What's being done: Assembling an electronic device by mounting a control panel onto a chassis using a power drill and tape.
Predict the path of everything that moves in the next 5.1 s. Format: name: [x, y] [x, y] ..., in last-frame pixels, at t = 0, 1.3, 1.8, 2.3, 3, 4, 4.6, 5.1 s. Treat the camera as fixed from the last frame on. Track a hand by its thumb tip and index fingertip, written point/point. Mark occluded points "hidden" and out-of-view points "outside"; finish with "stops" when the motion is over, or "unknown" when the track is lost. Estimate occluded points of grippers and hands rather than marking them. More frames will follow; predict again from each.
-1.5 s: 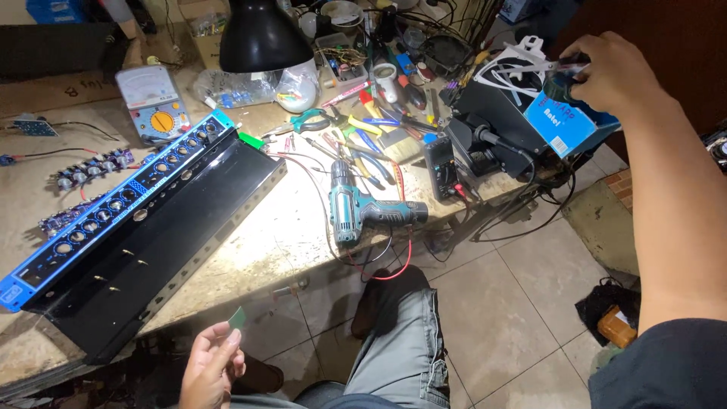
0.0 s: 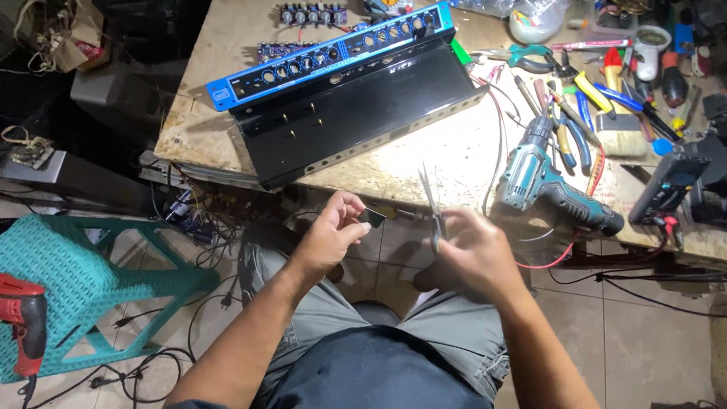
black-handled scissors: [434, 216] [405, 257] [404, 260] [404, 262] [407, 259] [390, 273] [564, 154] [572, 156]
dark green tape piece: [371, 217] [392, 226] [391, 230] [392, 231] [393, 227] [374, 228] [365, 200] [389, 206]
left hand: [367, 228]/[361, 208] [388, 227]/[385, 213] [387, 229]/[386, 217] [388, 231]/[386, 219] [389, 224]/[385, 210] [367, 207]/[372, 202] [347, 193]/[349, 184] [384, 211]/[369, 185]
right hand: [429, 250]/[435, 217] [401, 291]/[400, 262] [404, 293]/[403, 265] [402, 295]/[401, 266] [403, 291]/[403, 266] [390, 311]/[394, 286] [582, 195]/[587, 192] [408, 203]/[402, 201]

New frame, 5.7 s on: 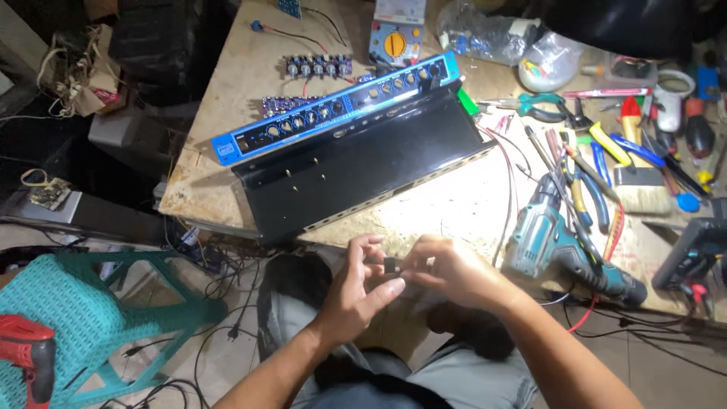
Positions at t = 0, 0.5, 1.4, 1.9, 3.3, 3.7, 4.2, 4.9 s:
black metal chassis: [363, 165] [363, 165] [386, 182] [364, 178] stops
dark green tape piece: [391, 266] [322, 218] [327, 149] [319, 123] hidden hidden hidden hidden
narrow green tape strip: [404, 270] hidden hidden [377, 177] stops
left hand: [399, 284]/[380, 242] [370, 262]/[318, 206] [353, 189]/[306, 78] [340, 174]/[294, 65] [380, 194]/[331, 103] [384, 184]/[325, 102] [383, 196]/[331, 101] [383, 195]/[330, 103]
right hand: [405, 276]/[405, 275] [454, 216]/[452, 203] [448, 158]/[448, 130] [380, 165]/[378, 168] [373, 162]/[376, 164] stops

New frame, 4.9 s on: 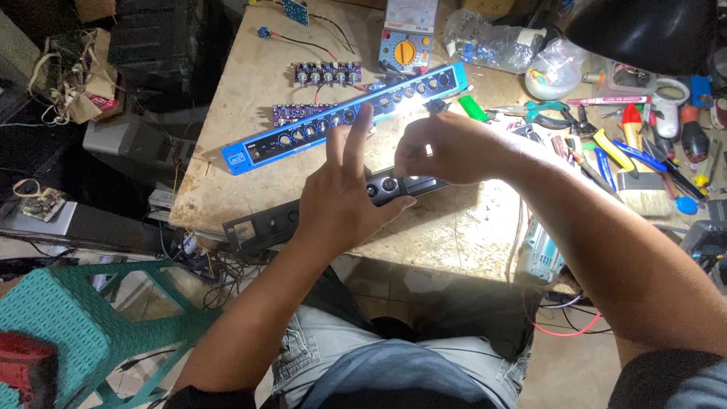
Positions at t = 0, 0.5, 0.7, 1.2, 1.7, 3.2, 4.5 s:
left hand: [409, 203]/[363, 113] [401, 183]/[357, 114] [405, 190]/[359, 115] [408, 192]/[361, 111] [407, 196]/[366, 107] [404, 206]/[361, 107] [405, 195]/[357, 104]

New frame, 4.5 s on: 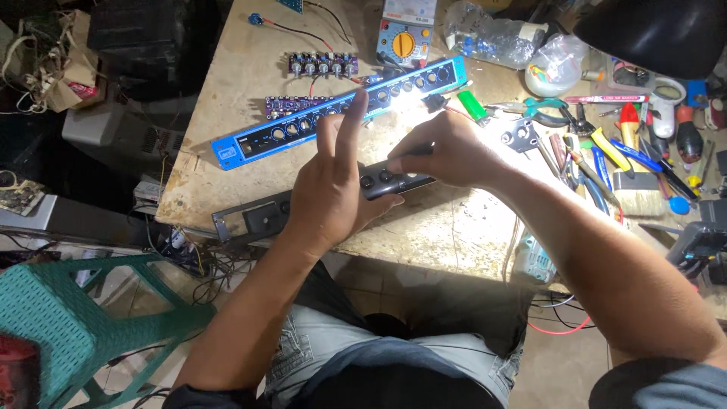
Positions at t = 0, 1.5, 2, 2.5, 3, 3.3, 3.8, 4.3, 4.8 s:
dark green tape piece: hidden hidden [341, 149] [430, 155] [414, 157] [266, 141] [310, 156] [397, 143] [362, 137]
left hand: [404, 195]/[357, 100] [293, 134]/[249, 84] [332, 137]/[325, 107] [425, 126]/[431, 108] [407, 132]/[408, 109] [222, 119]/[210, 85] [289, 144]/[285, 114] [396, 158]/[384, 118] [354, 151]/[333, 110]
right hand: [391, 167]/[390, 162] [467, 191]/[478, 106] [497, 162]/[515, 108] [496, 169]/[516, 115] [491, 169]/[511, 118] [498, 174]/[514, 120] [503, 169]/[518, 121] [494, 167]/[527, 122] outside

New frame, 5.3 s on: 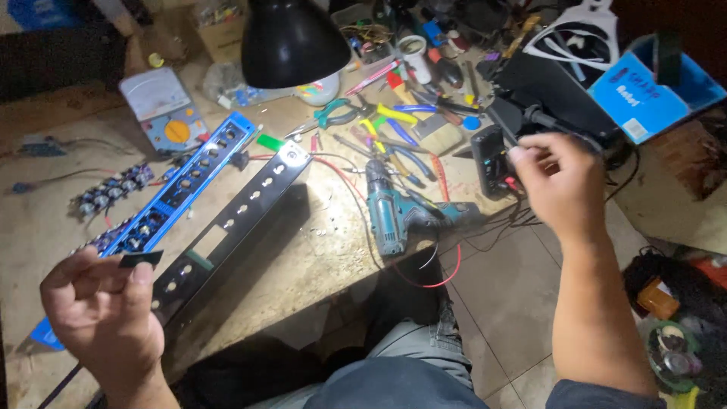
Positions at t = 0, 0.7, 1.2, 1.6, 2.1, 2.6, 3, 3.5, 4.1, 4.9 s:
black metal chassis: [204, 259] [204, 259] [204, 259] [204, 259] [204, 259] [204, 259] [204, 259] [204, 259] [204, 259] [224, 288]
black-handled scissors: [411, 195] [411, 195] [411, 195] [413, 176] [251, 271] [240, 266] [243, 260] [249, 254] [250, 250] [436, 154]
dark green tape piece: [141, 260] [144, 255] [125, 258] [127, 262] [157, 259] [160, 260] [162, 257] [168, 256] [164, 266] hidden
left hand: [139, 272]/[89, 258] [140, 262]/[110, 252] [123, 268]/[105, 260] [122, 268]/[106, 267] [144, 266]/[111, 257] [149, 265]/[113, 246] [151, 263]/[113, 244] [158, 265]/[114, 243] [156, 268]/[118, 244] [242, 331]/[263, 295]
right hand: [516, 151]/[520, 146] [426, 197]/[407, 187] [430, 207]/[411, 190] [430, 192]/[420, 177] [266, 311]/[253, 273] [254, 309]/[236, 274] [253, 304]/[233, 271] [258, 300]/[240, 272] [254, 302]/[236, 267] [430, 177]/[445, 150]

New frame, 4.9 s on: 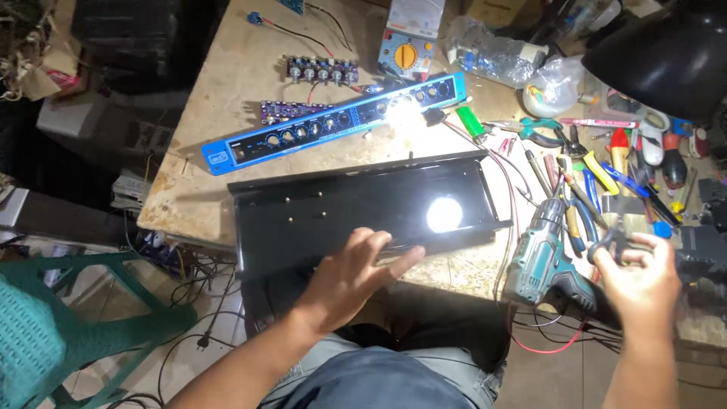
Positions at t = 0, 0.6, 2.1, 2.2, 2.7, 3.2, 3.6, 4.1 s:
black metal chassis: [366, 218] [364, 227] [363, 228] [366, 227] [387, 214] [369, 181] [366, 180] [376, 184]
black-handled scissors: [599, 231] hidden [571, 207] stops
dark green tape piece: hidden hidden hidden hidden [379, 192] [382, 130] hidden hidden
narrow green tape strip: hidden [412, 152] [441, 147] [450, 175] [564, 287] [512, 236] [440, 161] [427, 160]
left hand: [359, 264]/[416, 255] [396, 282]/[371, 277] [393, 276]/[372, 249] [363, 278]/[399, 257] [390, 240]/[378, 149] [391, 170]/[379, 73] [393, 147]/[383, 55] [429, 147]/[396, 38]
right hand: [596, 253]/[632, 239] [457, 144]/[449, 136] [446, 153]/[444, 154] [459, 178]/[464, 184] [543, 295]/[562, 291] [523, 248]/[518, 237] [446, 167]/[443, 158] [430, 173]/[446, 130]

